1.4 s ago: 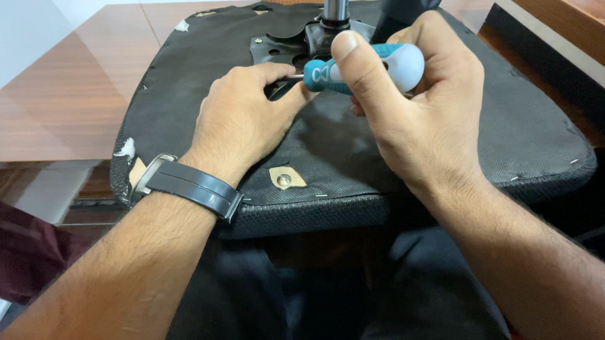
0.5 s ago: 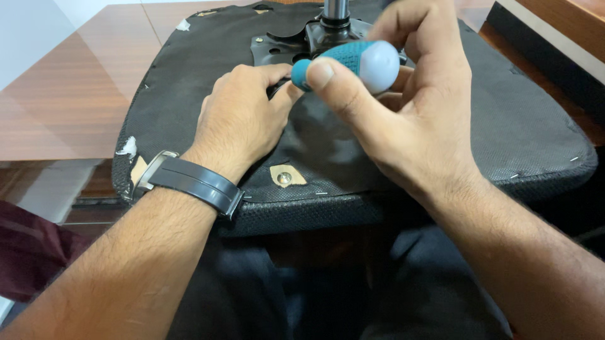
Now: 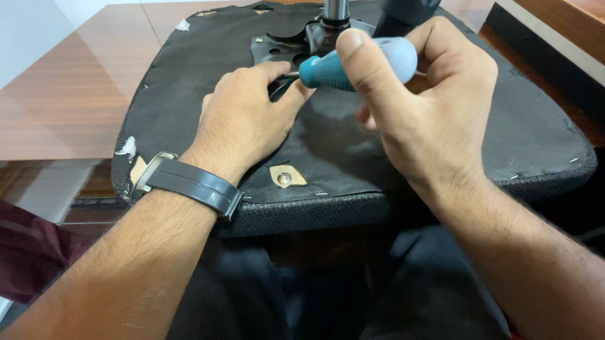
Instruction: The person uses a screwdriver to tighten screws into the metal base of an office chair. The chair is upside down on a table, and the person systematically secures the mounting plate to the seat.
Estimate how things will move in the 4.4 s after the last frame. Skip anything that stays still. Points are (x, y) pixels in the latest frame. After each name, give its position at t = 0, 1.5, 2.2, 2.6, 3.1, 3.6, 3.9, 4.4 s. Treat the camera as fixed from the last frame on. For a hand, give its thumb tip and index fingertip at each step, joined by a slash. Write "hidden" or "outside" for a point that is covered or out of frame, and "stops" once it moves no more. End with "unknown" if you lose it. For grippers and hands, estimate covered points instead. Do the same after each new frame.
teal and grey screwdriver: (348, 68) (345, 71) (351, 56) (356, 69) (357, 70) (344, 76) (332, 85) (338, 102)
left hand: (309, 87)/(296, 76) (308, 88)/(309, 76) (308, 80)/(302, 72) (312, 87)/(294, 67) (326, 89)/(308, 74) (311, 88)/(313, 78) (306, 89)/(312, 82) (310, 92)/(307, 69)
right hand: (353, 49)/(380, 71) (323, 82)/(368, 77) (350, 68)/(365, 16) (339, 61)/(376, 26) (344, 66)/(389, 56) (322, 81)/(364, 47) (330, 121)/(342, 60) (304, 126)/(333, 52)

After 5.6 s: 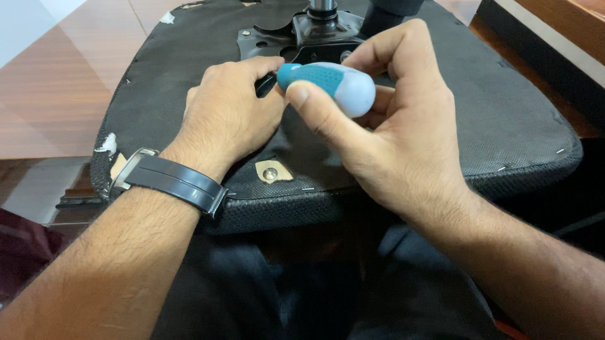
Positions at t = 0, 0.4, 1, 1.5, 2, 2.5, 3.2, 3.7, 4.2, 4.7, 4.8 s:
teal and grey screwdriver: (323, 83) (349, 67) (345, 59) (342, 64) (324, 39) (322, 36) (322, 53) (326, 82) (344, 86) (318, 103) (316, 95)
left hand: (290, 82)/(286, 64) (296, 83)/(286, 64) (294, 80)/(287, 68) (299, 83)/(283, 66) (290, 70)/(288, 62) (290, 68)/(288, 58) (293, 78)/(291, 70) (288, 86)/(285, 55) (303, 80)/(285, 50) (294, 88)/(280, 50) (294, 89)/(279, 53)
right hand: (307, 98)/(353, 61) (327, 58)/(331, 54) (352, 39)/(371, 21) (338, 41)/(359, 39) (326, 65)/(341, 37) (332, 61)/(356, 8) (315, 69)/(331, 29) (295, 97)/(329, 54) (333, 103)/(368, 110) (321, 157)/(334, 102) (324, 151)/(328, 88)

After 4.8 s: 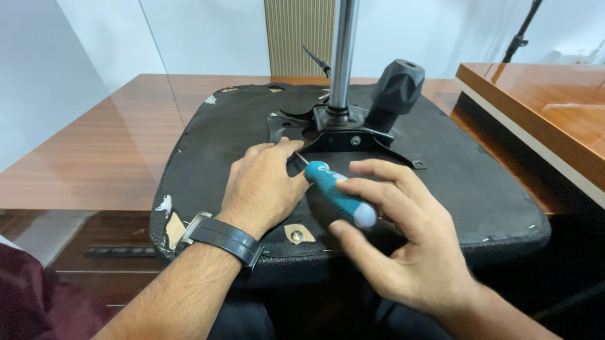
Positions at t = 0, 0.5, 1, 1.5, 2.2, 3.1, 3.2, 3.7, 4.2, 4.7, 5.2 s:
teal and grey screwdriver: (335, 189) (338, 180) (320, 181) (323, 178) (326, 179) (327, 177) (324, 181) (317, 192) (317, 186) (318, 188) (311, 195)
left hand: (310, 174)/(298, 145) (313, 164)/(298, 148) (300, 176)/(307, 145) (296, 182)/(305, 148) (312, 172)/(306, 155) (304, 178)/(306, 159) (304, 178)/(307, 162) (297, 182)/(304, 157) (293, 170)/(282, 142) (293, 175)/(297, 155) (288, 184)/(299, 165)
right hand: (340, 229)/(343, 185) (325, 184)/(360, 187) (330, 178)/(296, 194) (340, 149)/(300, 191) (319, 147)/(318, 180) (316, 166)/(295, 182) (320, 138)/(308, 182) (305, 152)/(302, 193) (308, 160)/(301, 188) (304, 158)/(305, 185) (295, 160)/(306, 190)

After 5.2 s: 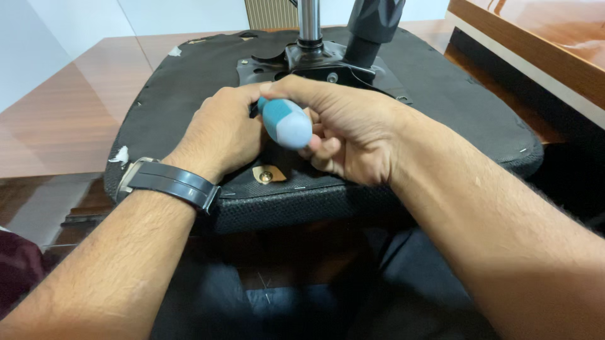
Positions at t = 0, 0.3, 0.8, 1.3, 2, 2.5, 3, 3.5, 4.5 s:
teal and grey screwdriver: (283, 120) (290, 114) (285, 111) (283, 120) (289, 115) (286, 108) (291, 127) (311, 94) (284, 88)
left hand: (265, 120)/(277, 101) (270, 109)/(280, 87) (267, 114)/(272, 86) (261, 121)/(265, 92) (268, 109)/(275, 86) (267, 102)/(270, 77) (275, 106)/(276, 71) (284, 95)/(276, 77) (281, 104)/(283, 75)
right hand: (258, 77)/(277, 116) (277, 66)/(280, 117) (285, 83)/(278, 123) (267, 88)/(275, 124) (267, 74)/(274, 110) (275, 64)/(273, 109) (288, 87)/(291, 124) (297, 57)/(285, 96) (281, 37)/(258, 97)

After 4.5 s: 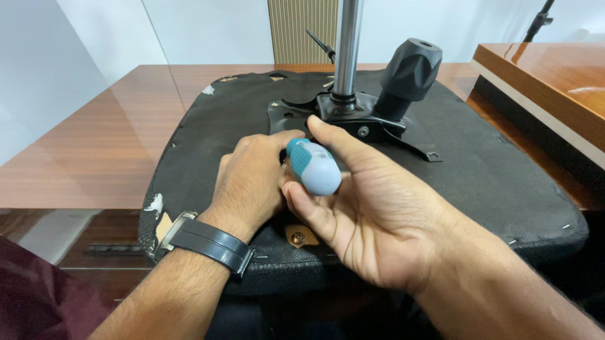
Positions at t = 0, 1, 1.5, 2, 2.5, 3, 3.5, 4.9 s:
teal and grey screwdriver: (311, 163) (345, 166) (338, 169) (332, 175) (340, 171) (330, 182) (330, 182) (334, 190)
right hand: (313, 117)/(284, 168) (338, 120)/(320, 170) (333, 137)/(324, 171) (328, 140)/(311, 176) (333, 137)/(315, 172) (321, 147)/(311, 177) (322, 147)/(304, 177) (314, 150)/(311, 175)

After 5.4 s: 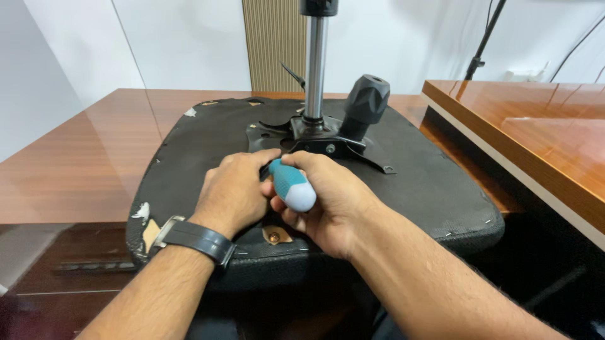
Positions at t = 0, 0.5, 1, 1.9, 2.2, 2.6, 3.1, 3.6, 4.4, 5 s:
teal and grey screwdriver: (290, 183) (297, 198) (297, 204) (256, 160) (300, 150) (329, 129) (327, 132) (294, 139) (401, 180) (373, 198)
left hand: (270, 185)/(279, 150) (274, 178)/(280, 158) (277, 178)/(280, 156) (279, 186)/(273, 172) (281, 165)/(281, 155) (303, 158)/(285, 156) (291, 160)/(277, 156) (269, 178)/(252, 158) (362, 179)/(343, 150) (334, 207)/(349, 178)
right hand: (287, 154)/(273, 172) (283, 166)/(280, 183) (280, 169)/(278, 190) (231, 177)/(255, 140) (277, 153)/(300, 127) (340, 101)/(345, 136) (301, 137)/(306, 141) (259, 139)/(271, 134) (384, 201)/(394, 160) (345, 209)/(358, 171)

